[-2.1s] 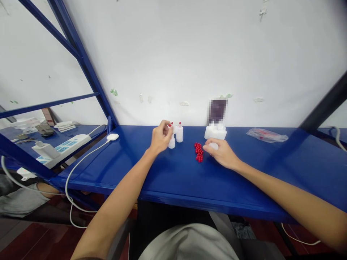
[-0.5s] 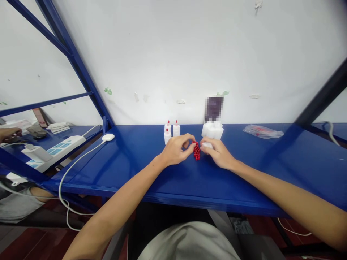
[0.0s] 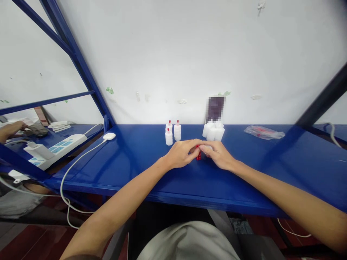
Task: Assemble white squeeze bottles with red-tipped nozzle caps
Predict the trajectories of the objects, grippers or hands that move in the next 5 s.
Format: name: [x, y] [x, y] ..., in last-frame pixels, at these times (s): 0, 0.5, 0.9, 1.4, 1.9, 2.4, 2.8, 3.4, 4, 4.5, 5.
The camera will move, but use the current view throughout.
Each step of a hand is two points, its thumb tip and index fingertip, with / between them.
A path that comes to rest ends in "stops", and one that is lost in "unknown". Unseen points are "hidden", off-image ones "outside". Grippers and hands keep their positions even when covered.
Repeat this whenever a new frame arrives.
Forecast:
stack of white nozzle caps: [207, 150] [206, 152] [213, 144] [213, 147] [208, 148] [206, 150] [208, 149] [210, 149] [209, 149] hidden hidden
red-tipped white nozzle cap: [202, 148] [201, 146] [160, 125] [168, 129] stops
red-tipped white nozzle cap: hidden hidden hidden hidden hidden [203, 145] [202, 147] [189, 142] [183, 142] [179, 142] [179, 142]
left hand: [198, 150]/[204, 147] [200, 147]/[201, 146] [164, 123]/[164, 123] [171, 129]/[172, 130] [193, 157]/[196, 157] [201, 147]/[200, 144] [201, 151]/[203, 148] [188, 142]/[187, 141] [189, 145]/[191, 140] [193, 152]/[195, 151] [203, 150]/[205, 148]
right hand: [199, 146]/[201, 156] [199, 144]/[202, 154] [198, 145]/[207, 149] [210, 137]/[208, 147] [204, 140]/[204, 149] [202, 142]/[206, 153] [200, 144]/[202, 154] [204, 140]/[202, 145] [204, 140]/[203, 146] [203, 142]/[202, 147] [201, 146]/[204, 156]

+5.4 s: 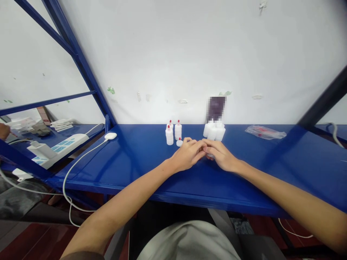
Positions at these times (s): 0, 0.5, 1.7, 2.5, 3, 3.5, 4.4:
red-tipped white nozzle cap: [206, 150] [197, 137] [179, 139] [179, 139] hidden hidden hidden
red-tipped white nozzle cap: hidden hidden hidden [206, 149] [182, 131] [179, 133] [179, 136]
left hand: [206, 152]/[205, 152] [193, 137]/[193, 137] [194, 150]/[195, 147] [205, 151]/[207, 149] [182, 132]/[182, 132] [179, 134]/[178, 131] [192, 149]/[196, 146]
right hand: [203, 148]/[205, 154] [204, 141]/[200, 139] [207, 143]/[207, 151] [203, 146]/[202, 148] [206, 137]/[211, 137] [228, 120]/[229, 117] [223, 123]/[223, 124]

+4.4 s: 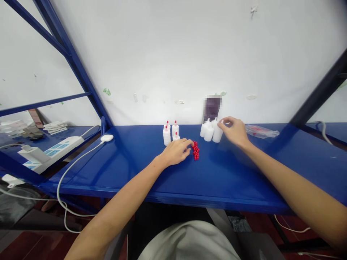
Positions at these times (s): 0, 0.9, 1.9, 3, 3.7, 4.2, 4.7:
stack of white nozzle caps: [217, 133] [209, 143] [205, 147] [208, 143] [204, 149] [205, 152] [209, 144]
red-tipped white nozzle cap: hidden hidden [201, 146] [176, 134] [176, 134] [176, 134] hidden
red-tipped white nozzle cap: hidden hidden hidden hidden [201, 146] [199, 148] [177, 126]
left hand: [189, 149]/[193, 147] [196, 145]/[195, 144] [201, 150]/[204, 147] [197, 160]/[195, 157] [198, 146]/[200, 144] [200, 151]/[203, 148] [176, 127]/[176, 127]
right hand: [219, 124]/[219, 125] [202, 143]/[203, 145] [197, 144]/[204, 154] [203, 141]/[203, 143] [199, 149]/[200, 153] [197, 145]/[201, 155] [198, 141]/[203, 149]

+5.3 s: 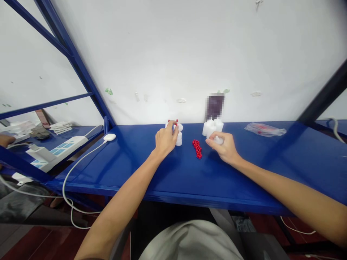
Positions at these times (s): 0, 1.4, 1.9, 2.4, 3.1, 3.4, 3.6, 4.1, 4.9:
stack of white nozzle caps: [218, 141] [209, 143] [209, 146] [207, 147] hidden hidden hidden hidden [211, 148]
red-tipped white nozzle cap: hidden hidden hidden [204, 144] [203, 148] [201, 146] [192, 145] [188, 149] [168, 144]
left hand: [177, 127]/[176, 125] [196, 160]/[198, 158] [198, 158]/[197, 158] [202, 144]/[202, 138] [208, 149]/[205, 148] [201, 143]/[200, 144] [193, 141]/[192, 143] [190, 145]/[187, 146] [172, 145]/[159, 149]
right hand: [206, 140]/[212, 145] [204, 138]/[203, 140] [205, 137]/[204, 147] [204, 139]/[206, 152] [199, 145]/[205, 155] [202, 141]/[202, 148] [204, 139]/[204, 145] [204, 140]/[205, 147] [205, 140]/[207, 150]

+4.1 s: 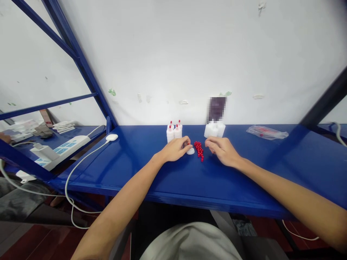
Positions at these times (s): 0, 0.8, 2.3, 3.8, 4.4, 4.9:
stack of white nozzle caps: hidden [212, 150] hidden [216, 142] hidden hidden
red-tipped white nozzle cap: [190, 150] [170, 145] [170, 146] hidden hidden hidden
red-tipped white nozzle cap: hidden hidden [207, 152] [169, 143] stops
left hand: [192, 147]/[189, 148] [174, 146]/[161, 149] [205, 154]/[207, 153] [197, 157]/[199, 155] [205, 149]/[204, 148] [207, 155]/[209, 153]
right hand: [206, 141]/[207, 149] [207, 141]/[208, 152] [203, 150]/[204, 159] [213, 139]/[212, 136] [206, 152]/[205, 151] [205, 150]/[203, 154]

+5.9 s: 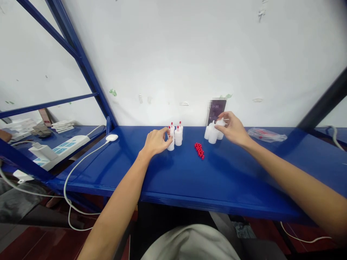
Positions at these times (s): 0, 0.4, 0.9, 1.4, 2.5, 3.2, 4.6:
stack of white nozzle caps: [220, 130] [215, 134] [216, 143] [217, 147] [211, 152] [220, 146] [212, 146]
red-tipped white nozzle cap: hidden hidden hidden hidden [208, 151] [170, 136] [170, 138]
left hand: [170, 136]/[169, 136] [195, 153]/[197, 152] [201, 159]/[203, 159] [201, 146]/[200, 145] [205, 156]/[209, 154] [171, 134]/[169, 134] [201, 152]/[202, 151]
right hand: [214, 126]/[218, 118] [212, 131]/[215, 127] [207, 135]/[214, 137] [208, 141]/[210, 147] [200, 151]/[202, 158] [207, 144]/[215, 148] [206, 145]/[206, 148]

